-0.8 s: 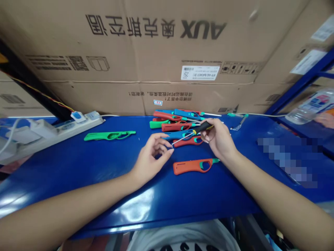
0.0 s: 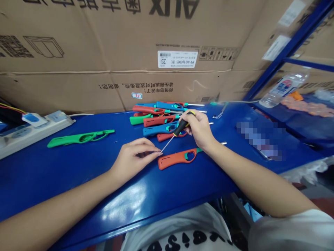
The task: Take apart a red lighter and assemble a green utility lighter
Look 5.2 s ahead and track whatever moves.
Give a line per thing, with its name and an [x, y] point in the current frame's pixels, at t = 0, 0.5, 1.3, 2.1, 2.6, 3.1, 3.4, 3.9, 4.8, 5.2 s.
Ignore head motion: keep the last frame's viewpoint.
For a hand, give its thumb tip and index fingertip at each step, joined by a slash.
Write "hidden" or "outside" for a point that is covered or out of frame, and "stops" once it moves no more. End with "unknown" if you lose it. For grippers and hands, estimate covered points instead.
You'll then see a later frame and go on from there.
black and yellow screwdriver: [181, 127] [181, 128] [164, 124] [162, 133] [159, 135] [159, 137] [159, 138] [159, 132] [171, 140] [171, 138]
orange-red utility lighter: [181, 158] [181, 158] [181, 158] [172, 161] [168, 164] [168, 164] [168, 165] [173, 161] [176, 160] [176, 161]
left hand: [161, 153]/[161, 152] [162, 155]/[162, 154] [163, 158]/[163, 158] [165, 174]/[169, 158] [163, 170]/[165, 161] [163, 171]/[163, 162] [163, 171]/[164, 163] [165, 173]/[164, 165] stops
right hand: [182, 115]/[183, 121] [183, 112]/[184, 120] [152, 136]/[150, 113] [159, 144]/[152, 117] [159, 149]/[147, 119] [161, 152]/[146, 123] [159, 152]/[144, 125] [160, 141]/[144, 116] [160, 151]/[156, 134] [157, 151]/[154, 130]

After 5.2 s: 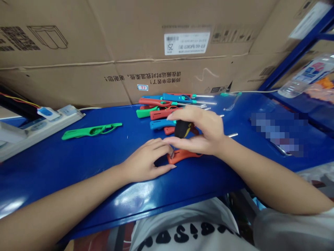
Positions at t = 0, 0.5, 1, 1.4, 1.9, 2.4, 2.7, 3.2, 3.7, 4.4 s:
black and yellow screwdriver: [181, 130] [175, 133] [169, 134] [174, 135] [177, 134] [171, 135] [173, 136] [173, 138] [181, 133] [174, 134]
orange-red utility lighter: [185, 154] [179, 156] [178, 157] [180, 156] [180, 156] [181, 155] [180, 156] [179, 156] [183, 154] [182, 155]
left hand: [173, 166]/[173, 159] [173, 166]/[173, 158] [173, 166]/[174, 155] [173, 166]/[173, 157] [174, 166]/[173, 156] [174, 166]/[176, 156] [174, 165]/[175, 156] [173, 165]/[177, 153] [174, 166]/[173, 156] [174, 166]/[174, 157]
right hand: [166, 144]/[163, 121] [173, 140]/[158, 112] [170, 139]/[156, 120] [171, 140]/[157, 125] [170, 142]/[161, 124] [179, 134]/[156, 119] [176, 139]/[156, 120] [174, 140]/[154, 128] [170, 142]/[160, 124] [173, 135]/[160, 124]

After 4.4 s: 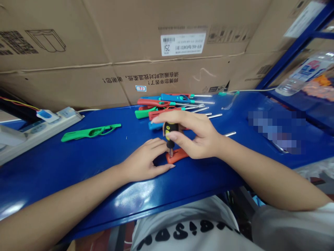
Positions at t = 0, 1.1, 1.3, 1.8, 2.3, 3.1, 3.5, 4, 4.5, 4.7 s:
black and yellow screwdriver: [171, 134] [170, 138] [177, 141] [173, 134] [171, 137] [168, 133] [167, 141] [167, 134] [168, 135] [174, 137]
orange-red utility lighter: [181, 154] [178, 156] [174, 158] [175, 158] [179, 155] [177, 157] [175, 157] [177, 157] [180, 154] [178, 157]
left hand: [173, 166]/[173, 156] [173, 165]/[174, 154] [174, 165]/[174, 155] [172, 165]/[174, 155] [172, 165]/[177, 151] [172, 165]/[175, 153] [173, 165]/[178, 149] [173, 165]/[175, 154] stops
right hand: [169, 134]/[157, 124] [176, 139]/[153, 128] [168, 149]/[157, 134] [168, 143]/[154, 124] [175, 138]/[151, 123] [169, 139]/[148, 118] [177, 141]/[149, 132] [165, 141]/[148, 123] [175, 129]/[152, 122] [163, 147]/[155, 131]

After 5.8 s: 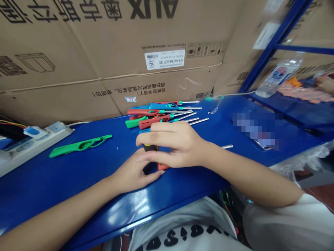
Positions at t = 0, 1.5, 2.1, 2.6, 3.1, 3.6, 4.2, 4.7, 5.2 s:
black and yellow screwdriver: [150, 149] [223, 86] [213, 103] [206, 113] [202, 111] [208, 115] stops
orange-red utility lighter: [164, 167] [164, 111] [159, 102] [163, 110] stops
green lighter shell half, hollow side: [81, 146] [81, 146] [81, 146] [81, 146] [85, 144] [165, 159] [163, 157] [169, 138] [172, 144]
green lighter shell half, smooth cover: hidden hidden hidden hidden hidden hidden [165, 163] [165, 163] [169, 153]
left hand: [161, 170]/[164, 159] [154, 107]/[152, 114] [145, 102]/[149, 104] [139, 130]/[140, 130] [71, 149]/[79, 145] [151, 163]/[154, 157] [162, 159]/[162, 152] [164, 172]/[156, 132] [158, 159]/[153, 130]
right hand: [141, 157]/[137, 146] [222, 84]/[220, 82] [212, 105]/[207, 104] [209, 118]/[202, 115] [198, 113]/[194, 113] [167, 167]/[163, 156] [171, 159]/[176, 157] [173, 125]/[180, 133] [178, 144]/[182, 148]

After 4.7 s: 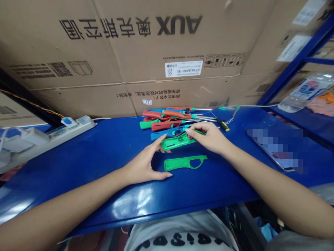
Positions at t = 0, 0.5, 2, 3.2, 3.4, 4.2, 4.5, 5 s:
green lighter shell half, hollow side: [180, 142] [182, 147] [175, 166] [168, 163] [170, 163] [169, 161] stops
green lighter shell half, smooth cover: [185, 163] [177, 156] [165, 149] stops
metal nozzle with white wires: hidden hidden [231, 89] [167, 155] [170, 159] [176, 163] stops
left hand: [170, 174]/[167, 135] [166, 160]/[164, 132] [156, 161]/[168, 156] [160, 154]/[162, 148] [161, 164]/[167, 151] [161, 165]/[168, 158] [161, 162]/[166, 160] [161, 160]/[165, 158]
right hand: [184, 130]/[190, 139] [187, 149]/[191, 154] [238, 93]/[239, 94] [183, 157]/[185, 156] [187, 162]/[188, 160] [195, 159]/[200, 162] [194, 159]/[201, 164] [193, 161]/[196, 162]

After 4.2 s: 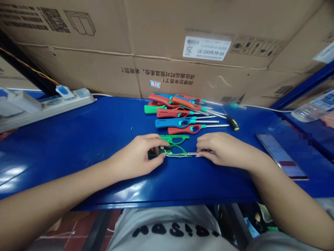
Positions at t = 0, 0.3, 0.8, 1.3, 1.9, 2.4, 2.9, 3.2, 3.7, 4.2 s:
right hand: [199, 153]/[205, 157] [198, 153]/[205, 159] [197, 155]/[200, 156] [181, 155]/[182, 153] [184, 158]/[182, 154] [184, 157]/[182, 155] [183, 157]/[184, 154] [182, 157]/[185, 153] [190, 154]/[186, 152] [189, 156]/[187, 154]

